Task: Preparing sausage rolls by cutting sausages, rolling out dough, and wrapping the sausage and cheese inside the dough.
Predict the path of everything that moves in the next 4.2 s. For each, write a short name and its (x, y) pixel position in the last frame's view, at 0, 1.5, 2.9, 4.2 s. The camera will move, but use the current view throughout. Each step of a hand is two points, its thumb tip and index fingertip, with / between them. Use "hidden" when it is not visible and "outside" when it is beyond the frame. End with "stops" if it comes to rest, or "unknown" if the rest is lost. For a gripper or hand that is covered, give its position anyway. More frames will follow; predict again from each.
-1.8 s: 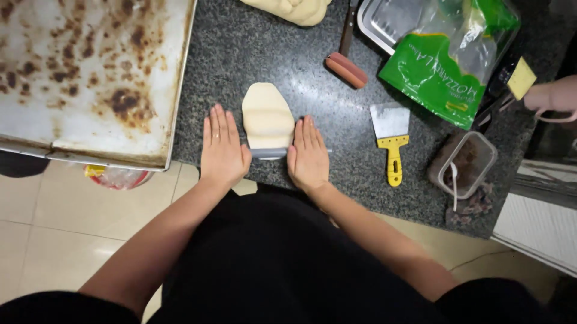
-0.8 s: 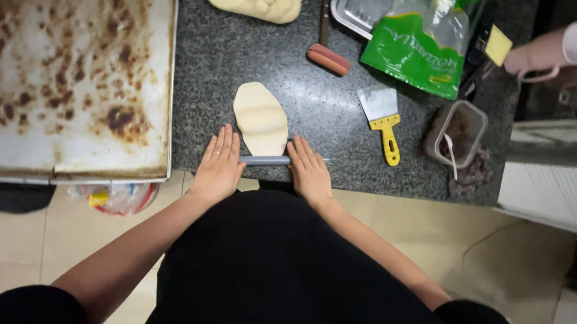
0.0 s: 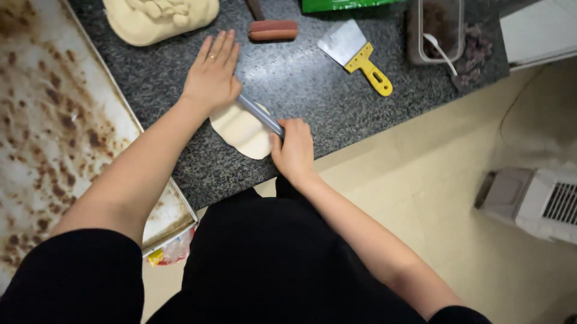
gray rolling pin: (257, 112) (237, 116) (178, 136) (135, 112)
flattened dough piece: (243, 129) (221, 149) (221, 113) (220, 109)
left hand: (236, 75)/(234, 41) (236, 61)/(222, 14) (213, 133)/(180, 155) (176, 141)/(144, 155)
right hand: (274, 136)/(281, 123) (265, 116)/(294, 92) (181, 118)/(173, 120) (111, 139)/(84, 115)

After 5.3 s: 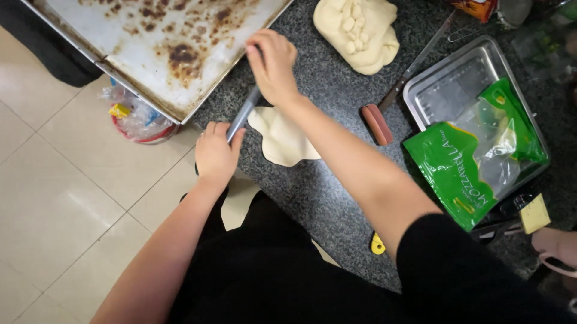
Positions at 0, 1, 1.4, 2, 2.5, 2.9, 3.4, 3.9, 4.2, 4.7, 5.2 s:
gray rolling pin: (246, 109) (310, 118) (344, 131) stops
green mozzarella bag: (475, 155) (475, 155) (464, 165) (464, 189) (458, 189) (456, 188) (457, 187) (454, 189) (460, 190) (459, 189) (454, 188)
left hand: (241, 131)/(229, 132) (309, 118)/(321, 99) (446, 222)/(463, 219) (493, 257)/(509, 250) (489, 250)/(506, 240) (482, 245)/(500, 235) (481, 248)/(503, 233) (475, 243)/(497, 233) (488, 251)/(510, 244) (481, 246)/(507, 244) (465, 239)/(468, 240)
right hand: (248, 49)/(246, 43) (434, 219)/(423, 216) (470, 231)/(456, 226) (504, 250)/(499, 239) (503, 251)/(499, 240) (498, 249)/(496, 236) (494, 244)/(496, 232) (486, 243)/(488, 232) (487, 242)/(488, 233) (478, 240)/(477, 232) (456, 240)/(457, 242)

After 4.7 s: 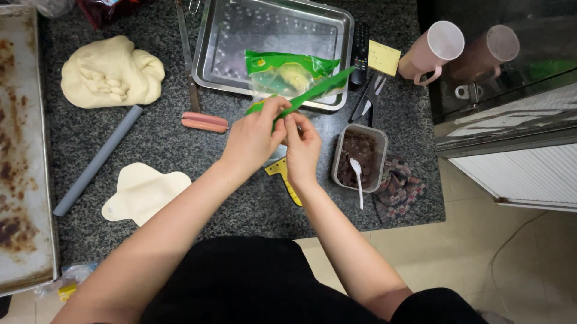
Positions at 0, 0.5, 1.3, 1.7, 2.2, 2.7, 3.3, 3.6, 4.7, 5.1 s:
green mozzarella bag: (295, 86) (294, 90) (303, 92) (303, 77) (308, 92) (314, 92) (313, 99) (307, 96) (292, 101) (297, 124)
pinch of shredded mozzarella: hidden hidden hidden hidden hidden hidden hidden hidden (290, 118) (218, 187)
left hand: (280, 123)/(287, 105) (277, 129)/(279, 127) (280, 68)/(274, 76) (274, 37)/(273, 37) (300, 76)/(300, 79) (302, 78)/(302, 82) (301, 70)/(301, 81) (291, 77)/(285, 80) (275, 144)/(276, 114) (187, 215)/(193, 190)
right hand: (289, 119)/(286, 113) (287, 132)/(288, 134) (298, 139)/(295, 153) (290, 108)/(291, 90) (276, 83)/(275, 80) (285, 100)/(285, 93) (296, 110)/(296, 102) (297, 115)/(298, 109) (292, 122)/(294, 130) (224, 191)/(223, 193)

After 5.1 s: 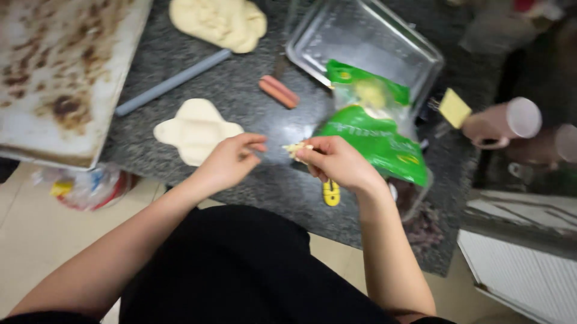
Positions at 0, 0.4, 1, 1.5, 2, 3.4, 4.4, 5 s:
pinch of shredded mozzarella: (296, 148) (213, 133) (201, 135) (201, 134) (205, 137) (204, 133) (211, 140) (213, 137)
left hand: (251, 162)/(262, 141) (181, 153)/(187, 140) (194, 140)/(195, 133) (193, 138)/(195, 130) (197, 137)/(198, 130) (197, 131)/(202, 129) (205, 144)/(212, 136) (207, 141)/(209, 138)
right hand: (302, 154)/(296, 156) (213, 140)/(215, 136) (204, 143)/(204, 130) (209, 140)/(215, 129) (219, 138)/(222, 135) (376, 144)/(377, 142) (210, 150)/(219, 135) (221, 140)/(221, 135)

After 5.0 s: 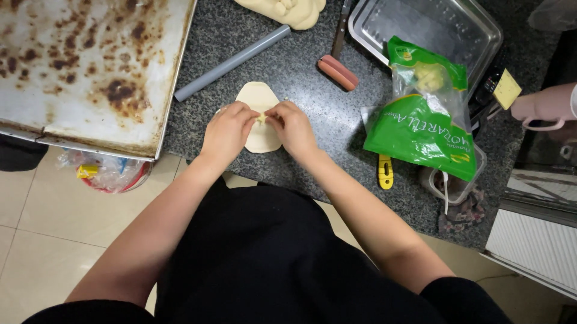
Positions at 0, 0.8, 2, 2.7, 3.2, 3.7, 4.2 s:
split pink sausage: (337, 73) (337, 73) (337, 73) (337, 67) (286, 109) (268, 120) (267, 138)
left hand: (254, 122)/(255, 118) (261, 123)/(255, 121) (246, 127)/(252, 109) (245, 131)/(249, 114) (266, 108)/(265, 104) (250, 115)/(255, 103) (247, 142)/(255, 122)
right hand: (267, 120)/(267, 116) (262, 123)/(266, 123) (252, 113)/(256, 113) (336, 81)/(343, 65) (285, 119)/(290, 102) (279, 118)/(273, 123) (284, 132)/(274, 128)

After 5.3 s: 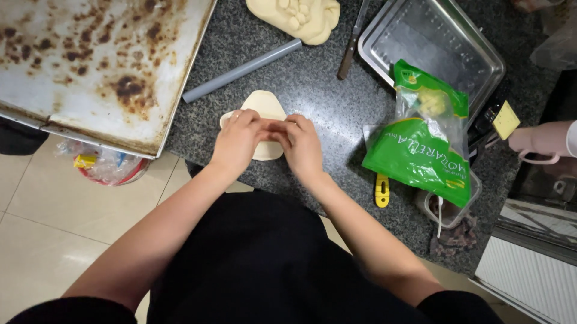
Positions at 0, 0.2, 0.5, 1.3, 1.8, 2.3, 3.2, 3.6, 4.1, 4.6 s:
flattened dough piece: (263, 124) (263, 124) (263, 124) (267, 126) (265, 117) (270, 132) (264, 136) (264, 138) (266, 135) (266, 133)
left hand: (264, 136)/(262, 128) (263, 133)/(262, 127) (265, 139)/(263, 131) (266, 90)/(263, 88) (260, 75)/(260, 69) (252, 133)/(249, 127) (250, 150)/(242, 149) (258, 142)/(267, 118) (252, 139)/(251, 108) (251, 158)/(252, 133)
right hand: (270, 134)/(274, 125) (272, 139)/(274, 127) (273, 141)/(278, 130) (272, 97)/(281, 92) (284, 78)/(287, 78) (292, 131)/(294, 128) (282, 142)/(287, 143) (272, 143)/(270, 116) (276, 140)/(285, 110) (282, 155)/(287, 138)

